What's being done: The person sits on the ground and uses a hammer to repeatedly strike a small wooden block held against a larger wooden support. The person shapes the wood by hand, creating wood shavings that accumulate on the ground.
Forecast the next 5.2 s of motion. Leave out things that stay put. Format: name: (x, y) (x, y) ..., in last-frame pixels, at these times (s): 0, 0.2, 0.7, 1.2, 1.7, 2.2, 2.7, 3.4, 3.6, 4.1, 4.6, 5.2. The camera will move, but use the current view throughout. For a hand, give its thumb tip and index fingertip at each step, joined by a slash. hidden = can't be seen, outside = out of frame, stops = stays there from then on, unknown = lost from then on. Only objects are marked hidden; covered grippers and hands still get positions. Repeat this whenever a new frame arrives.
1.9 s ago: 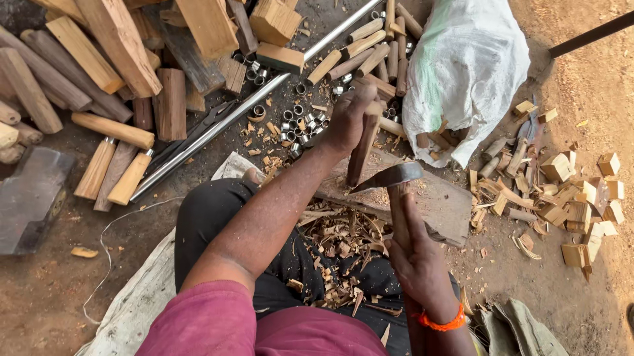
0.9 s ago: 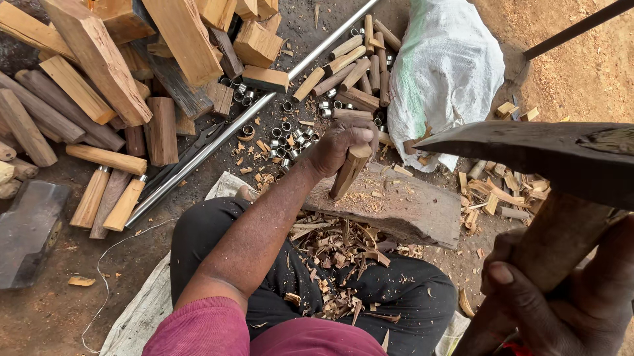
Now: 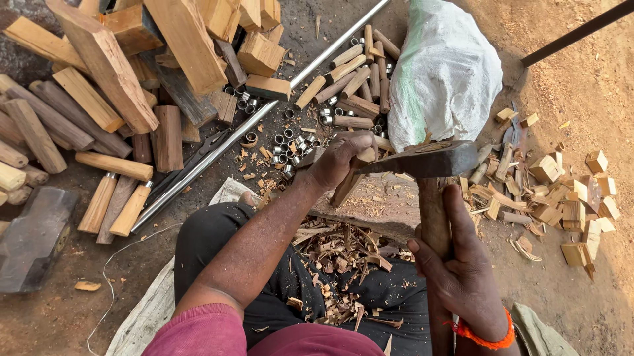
adze hammer with wooden handle: (436, 218) (492, 229) (507, 228) (505, 229) (500, 224) (463, 222) (498, 222) (494, 230) (423, 219) (420, 216) (416, 223) (503, 234)
small brown wooden handle blank: (350, 180) (355, 177) (353, 174) (353, 171) (355, 172) (356, 167) (351, 168) (356, 171) (356, 171) (355, 168) stops
left hand: (372, 141)/(375, 150) (370, 142)/(373, 158) (371, 141)/(372, 157) (373, 135)/(373, 154) (374, 136)/(372, 154) (369, 133)/(376, 148) (369, 130)/(371, 149) (372, 130)/(372, 150) (369, 126)/(373, 146) stops
right hand: (418, 251)/(454, 195) (461, 257)/(532, 191) (467, 267)/(534, 208) (468, 258)/(532, 196) (459, 267)/(518, 208) (437, 262)/(487, 207) (457, 257)/(517, 198) (460, 260)/(529, 208) (415, 246)/(450, 191) (407, 246)/(441, 191) (404, 253)/(434, 201) (452, 256)/(518, 197)

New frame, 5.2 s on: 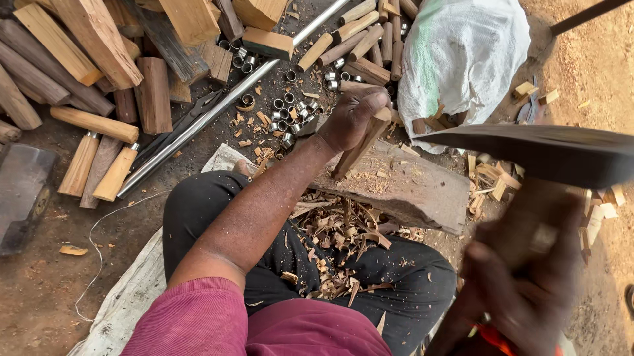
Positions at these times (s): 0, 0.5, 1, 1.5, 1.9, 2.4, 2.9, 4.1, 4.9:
adze hammer with wooden handle: (525, 227) (509, 224) (422, 216) (411, 215) (421, 208) (414, 205) (418, 235) (428, 229) (430, 224)
small brown wooden handle blank: (361, 144) (360, 138) (356, 131) (377, 145) (385, 157) (395, 150) (431, 235) (384, 144) (373, 142)
left hand: (381, 96)/(382, 120) (379, 90)/(381, 114) (364, 73)/(377, 86) (392, 126)/(381, 95) (390, 155)/(377, 136) (367, 171)/(358, 149) (387, 269)/(413, 222) (387, 114)/(385, 108) (364, 87)/(390, 112)
right hand: (465, 246)/(548, 189) (446, 249)/(509, 194) (402, 243)/(433, 194) (395, 235)/(429, 194) (403, 227)/(442, 190) (399, 225)/(432, 191) (403, 258)/(438, 220) (409, 245)/(445, 205) (410, 242)/(448, 201)

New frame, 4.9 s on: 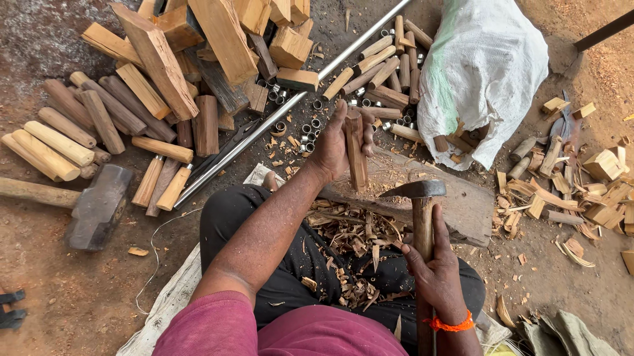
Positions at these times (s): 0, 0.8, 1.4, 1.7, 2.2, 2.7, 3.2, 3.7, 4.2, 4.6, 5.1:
adze hammer with wooden handle: (423, 229) (423, 237) (474, 223) (438, 201) (435, 202) (447, 203) (449, 206) (427, 210) (445, 209) (411, 206) (403, 216)
small brown wooden handle blank: (356, 151) (356, 161) (368, 162) (363, 165) (363, 168) (366, 167) (363, 165) (362, 163) (361, 160) (363, 159) (358, 154)
left hand: (339, 104)/(370, 124) (362, 108)/(364, 133) (382, 120)/(385, 143) (381, 119)/(384, 143) (381, 121)/(379, 144) (383, 121)/(385, 144) (383, 121)/(381, 143) (377, 116)/(380, 140) (375, 115)/(379, 139) (380, 116)/(378, 138) (364, 101)/(369, 128)
right hand: (404, 248)/(439, 206) (405, 255)/(440, 214) (443, 247)/(486, 186) (420, 228)/(453, 165) (420, 232)/(455, 170) (429, 234)/(469, 168) (435, 242)/(482, 177) (413, 243)/(439, 187) (422, 236)/(459, 175) (395, 233)/(417, 182) (392, 238)/(410, 189)

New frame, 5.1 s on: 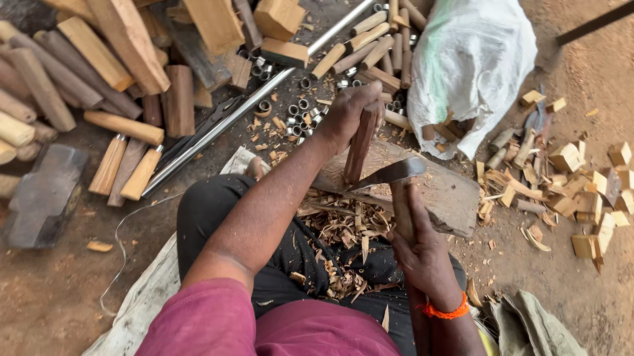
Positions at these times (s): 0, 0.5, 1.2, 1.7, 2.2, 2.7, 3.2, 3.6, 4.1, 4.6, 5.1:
adze hammer with wooden handle: (403, 212) (467, 215) (460, 207) (413, 200) (420, 202) (397, 206) (402, 204) (432, 213) (404, 206) (398, 203) (389, 202)
small brown wooden handle blank: (362, 144) (366, 150) (369, 155) (371, 153) (366, 152) (363, 153) (365, 149) (366, 147) (363, 144) (359, 145) (355, 144)
left hand: (374, 86)/(375, 116) (380, 103)/(381, 128) (388, 111)/(386, 135) (385, 108)/(383, 132) (382, 107)/(384, 132) (379, 102)/(379, 128) (379, 99)/(380, 124) (378, 97)/(380, 123) (375, 93)/(377, 118) (378, 97)/(377, 125) (373, 92)/(372, 120)
right hand: (391, 233)/(412, 183) (439, 246)/(484, 188) (456, 238)/(518, 175) (416, 237)/(441, 183) (418, 228)/(452, 169) (390, 236)/(403, 180) (396, 232)/(411, 180) (412, 234)/(448, 176) (399, 234)/(422, 181) (401, 235)/(419, 183) (387, 231)/(403, 176)

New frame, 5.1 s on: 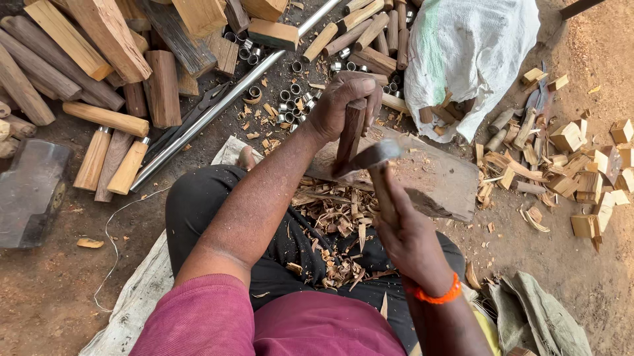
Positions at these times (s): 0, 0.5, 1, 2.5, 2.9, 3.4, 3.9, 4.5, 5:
adze hammer with wooden handle: (384, 196) (413, 212) (411, 204) (418, 197) (407, 201) (396, 200) (422, 210) stops
small brown wooden handle blank: (350, 136) (364, 127) (364, 139) (356, 138) (356, 144) (352, 134) (372, 118) (361, 124) (375, 127)
left hand: (368, 82)/(367, 111) (373, 77)/(384, 90) (378, 98)/(379, 112) (377, 88)/(372, 110) (377, 89)/(371, 118) (371, 81)/(367, 109) (379, 72)/(378, 71) (371, 72)/(391, 74) (390, 93)/(374, 90)
right hand: (383, 225)/(400, 170) (397, 232)/(428, 190) (402, 235)/(424, 184) (402, 222)/(429, 166) (400, 225)/(423, 170) (404, 235)/(434, 177) (404, 227)/(439, 184) stops

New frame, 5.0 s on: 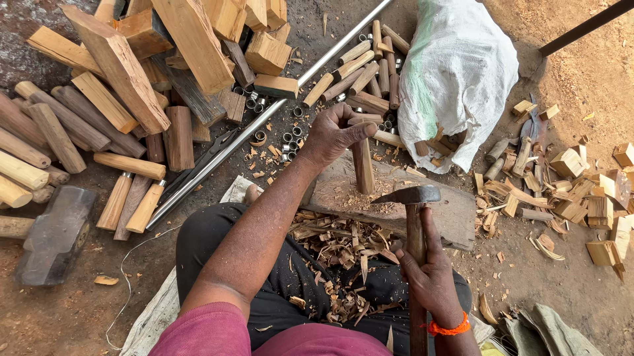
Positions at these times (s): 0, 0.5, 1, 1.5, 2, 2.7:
adze hammer with wooden handle: (415, 234) (414, 234) (408, 225) (427, 214) (415, 208) (477, 231)
small brown wooden handle blank: (362, 158) (361, 157) (350, 169) stops
left hand: (370, 128)/(358, 126) (348, 117)/(363, 136) (360, 126)/(361, 144) (370, 135)/(371, 147) stops
right hand: (399, 252)/(425, 209) (397, 250)/(425, 206) (400, 251)/(418, 200) (421, 249)/(456, 177) (406, 236)/(428, 167) (442, 258)/(503, 189)

